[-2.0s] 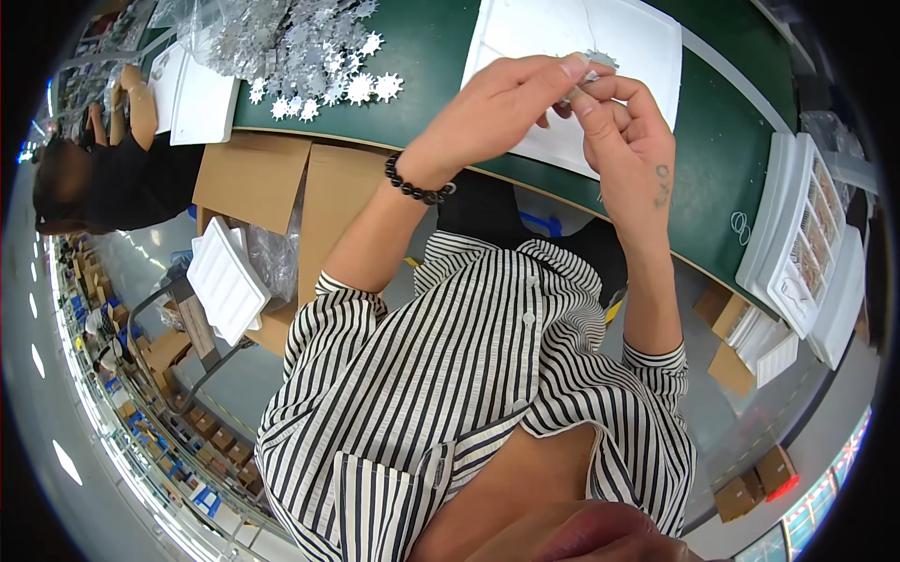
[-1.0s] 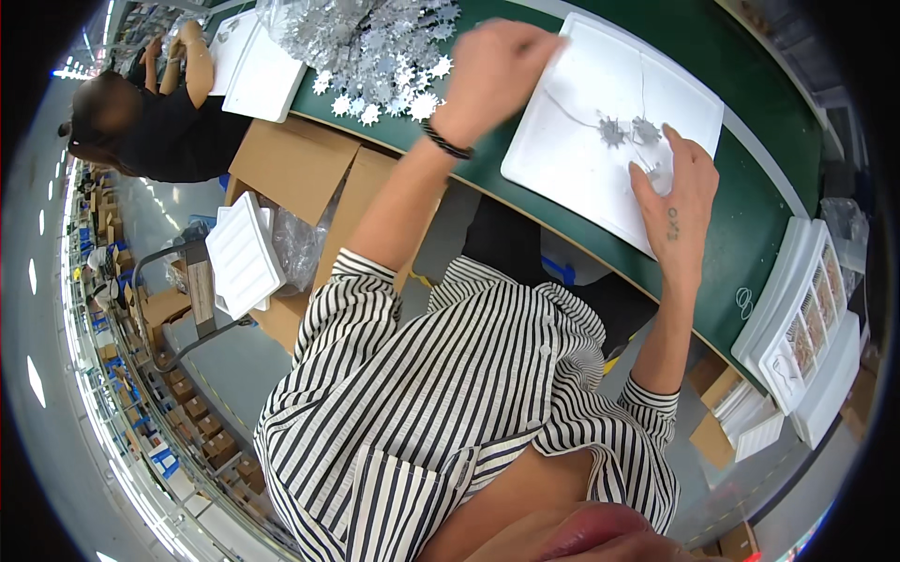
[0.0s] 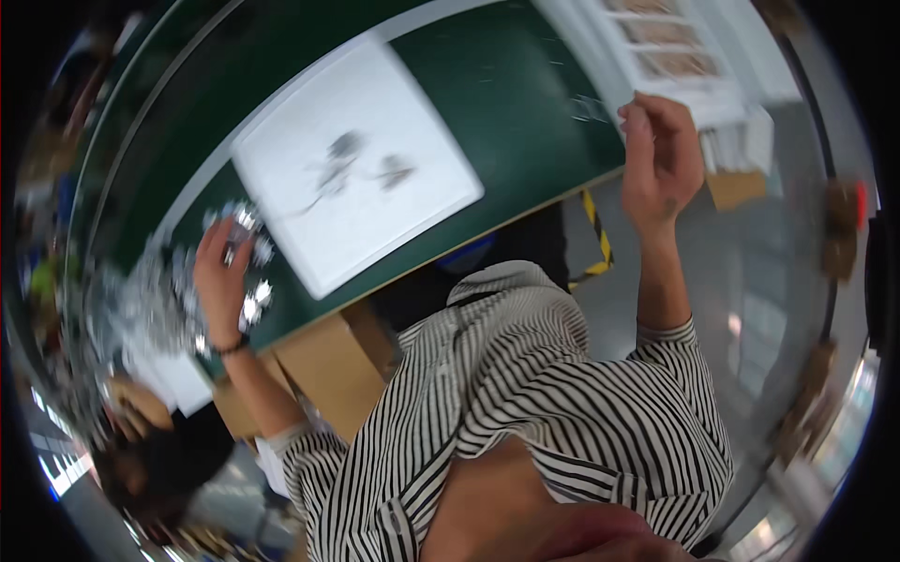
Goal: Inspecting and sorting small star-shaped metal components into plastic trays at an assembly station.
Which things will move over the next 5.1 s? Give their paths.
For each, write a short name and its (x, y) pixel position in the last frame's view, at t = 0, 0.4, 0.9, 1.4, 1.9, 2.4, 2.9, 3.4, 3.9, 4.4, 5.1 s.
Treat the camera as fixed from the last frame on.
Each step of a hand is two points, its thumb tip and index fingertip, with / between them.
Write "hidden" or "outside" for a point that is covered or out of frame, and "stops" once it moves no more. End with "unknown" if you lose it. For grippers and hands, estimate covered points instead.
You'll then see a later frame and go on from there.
silver star-shaped metal plate: hidden hidden hidden hidden hidden (458, 164) (414, 163) (399, 160) (406, 181) (397, 171) (381, 216)
thin wire with white connector: hidden hidden hidden hidden (709, 91) (438, 119) (460, 120) (405, 173) (407, 188) (380, 180) (341, 209)
left hand: (246, 246)/(231, 223) (185, 206)/(176, 205) (148, 245)/(149, 246) (184, 219)/(182, 209) (180, 248)/(180, 240) (460, 179)/(469, 156) (414, 182)/(411, 153) (397, 200)/(375, 159) (392, 206)/(388, 176) (355, 191)/(358, 183) (260, 221)/(252, 212)
right hand: (642, 122)/(640, 103) (714, 115)/(715, 111) (711, 120)/(717, 118) (690, 100)/(698, 110) (711, 103)/(716, 94) (502, 190)/(494, 165) (477, 103)/(452, 108) (413, 191)/(412, 193) (421, 202)/(419, 198) (422, 203)/(405, 175) (730, 102)/(727, 113)

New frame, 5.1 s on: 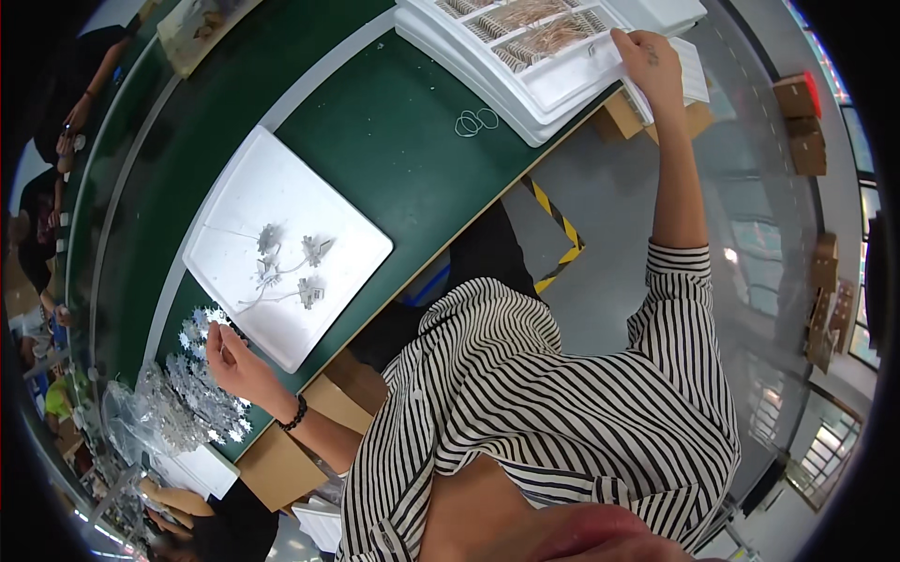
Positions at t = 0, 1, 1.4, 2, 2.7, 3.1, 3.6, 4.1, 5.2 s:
silver star-shaped metal plate: hidden (224, 326) (233, 319) (243, 315) (257, 310) (263, 308) (268, 292) hidden (274, 228)
thin wire with white connector: hidden outside (243, 327) (244, 337) (254, 329) (253, 325) (269, 310) hidden hidden
left hand: (220, 328)/(213, 322) (226, 333)/(208, 330) (244, 335)/(225, 327) (248, 340)/(222, 336) (262, 329)/(238, 322) (265, 329)/(239, 319) (267, 330)/(252, 313) (228, 291)/(215, 280) (465, 190)/(468, 175)
right hand: (619, 34)/(624, 48) outside (256, 323)/(256, 318) (256, 339)/(262, 338) (262, 327)/(273, 330) (263, 325)/(275, 331) (253, 323)/(263, 315) (281, 249)/(256, 225) (579, 89)/(583, 77)

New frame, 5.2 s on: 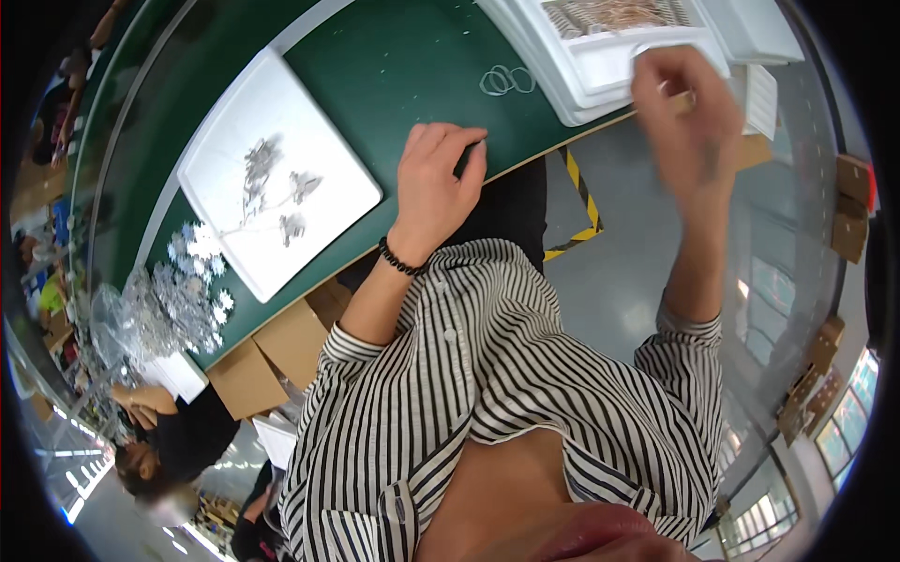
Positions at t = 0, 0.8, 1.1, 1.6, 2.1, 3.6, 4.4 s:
bundle of wires with white connectors: hidden outside outside outside outside outside (354, 55)
left hand: (474, 151)/(481, 135) (462, 142)/(465, 127) stops
right hand: (633, 78)/(641, 65) (637, 29)/(639, 9) outside outside outside outside (462, 64)/(473, 67)

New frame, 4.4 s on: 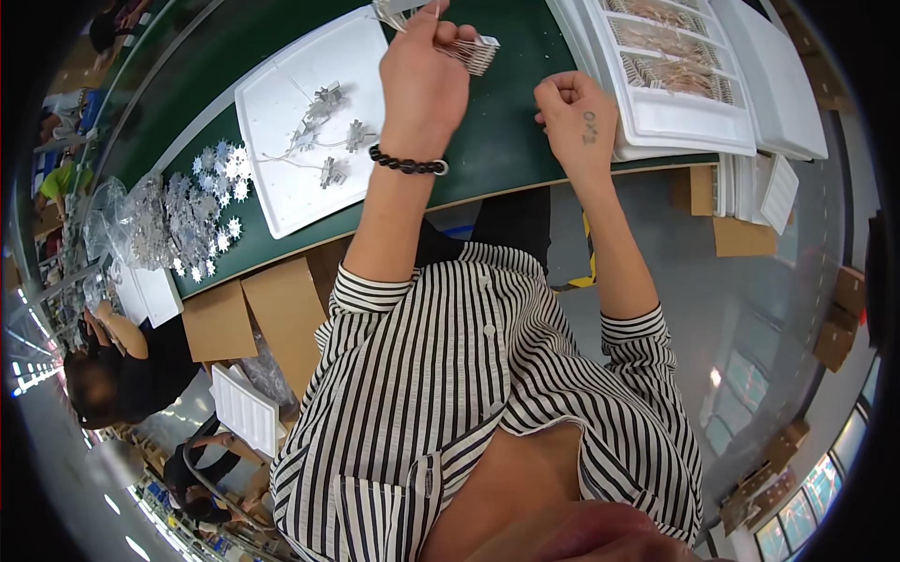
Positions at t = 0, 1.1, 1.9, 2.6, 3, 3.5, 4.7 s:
bundle of wires with white connectors: (447, 42) (437, 69) (470, 79) stops
small bunch of wires with white connectors: hidden hidden (657, 50) (674, 48) (612, 33) (581, 33) (492, 58)
left hand: (467, 10)/(484, 3) (421, 41)/(438, 48) (560, 117)/(564, 87) (670, 69)/(668, 51) outside/(637, 15) (592, 4)/(610, 11) (466, 53)/(479, 52)
right hand: (534, 82)/(540, 88) (553, 114)/(556, 117) (682, 78)/(677, 54) (691, 65)/(694, 62) (666, 63)/(665, 55) (634, 53)/(632, 43) (567, 132)/(573, 112)

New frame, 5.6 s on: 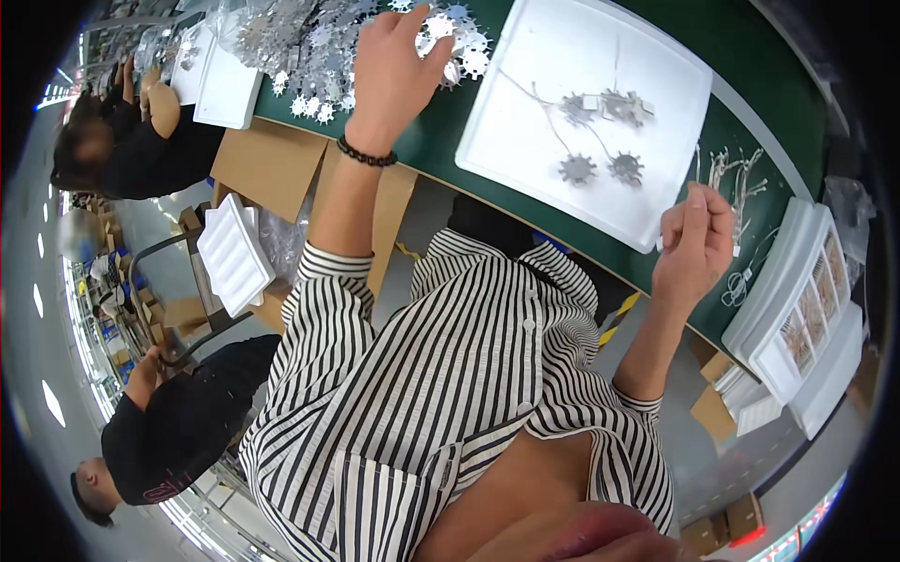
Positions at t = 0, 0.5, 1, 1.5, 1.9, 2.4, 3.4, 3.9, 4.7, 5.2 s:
silver star-shaped metal plate: hidden (462, 29) (523, 69) (562, 103) (565, 105) (589, 114) stops
silver star-shaped metal plate: hidden hidden hidden hidden hidden (449, 25) (619, 111) (600, 110) (595, 125) (625, 143)
thin wire with white connector: (697, 176) (588, 123) (547, 113) (576, 126) (567, 82) (528, 84) stops
thin wire with white connector: hidden hidden hidden hidden hidden hidden (691, 180) (624, 135) (600, 173) (602, 188)
left hand: (443, 34)/(429, 15) (465, 55)/(462, 29) (517, 98)/(506, 51) (540, 113)/(549, 91) (528, 56)/(532, 34) (474, 35)/(469, 15) (615, 131)/(610, 82) (600, 137)/(582, 89) (582, 144)/(574, 91) (626, 154)/(628, 132)
right hand: (694, 192)/(687, 180) (602, 141)/(598, 135) (546, 126)/(544, 125) (547, 125)/(554, 115) (570, 135)/(588, 108) (753, 197)/(765, 199) (714, 193)/(705, 183) (626, 161)/(612, 174) (625, 151)/(608, 182) (618, 169)/(606, 159)

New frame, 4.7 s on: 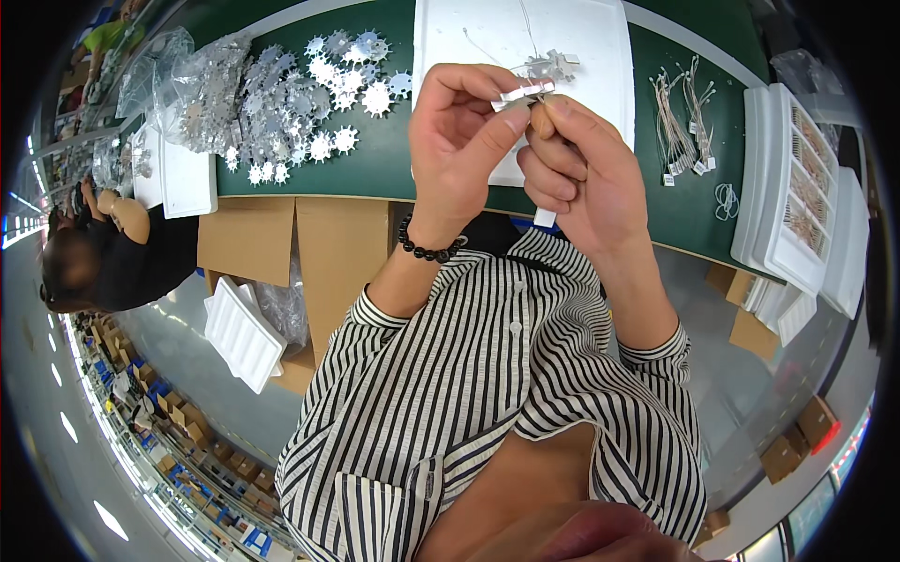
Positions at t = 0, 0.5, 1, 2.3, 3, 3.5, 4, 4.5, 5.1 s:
silver star-shaped metal plate: (525, 94) (558, 102) (588, 111) stops
silver star-shaped metal plate: hidden hidden hidden (543, 89) (544, 116) (591, 132) (618, 82) stops
silver star-shaped metal plate: hidden hidden hidden hidden hidden hidden hidden (372, 29) (553, 66)
thin wire with white connector: (540, 133) (553, 149) hidden hidden hidden hidden hidden hidden hidden
thin wire with white connector: hidden hidden hidden (576, 121) (561, 118) (576, 123) (606, 84) (627, 58) (627, 58)
thin wire with white connector: hidden hidden hidden hidden hidden hidden hidden (682, 86) (645, 188)
left hand: (516, 115)/(492, 71) (561, 110)/(558, 91) (393, 100)/(386, 72) (554, 122)/(531, 67) (548, 133)/(535, 91) (560, 125)/(560, 98) (358, 42)/(341, 26) (374, 42)/(366, 37) (533, 76)/(538, 47)
right hand: (555, 106)/(550, 139) (560, 126)/(549, 123) (675, 110)/(683, 98) (591, 140)/(582, 147) (574, 136)/(559, 129) (558, 150)/(558, 123) (617, 110)/(634, 76) (692, 99)/(698, 97) (654, 95)/(641, 94)

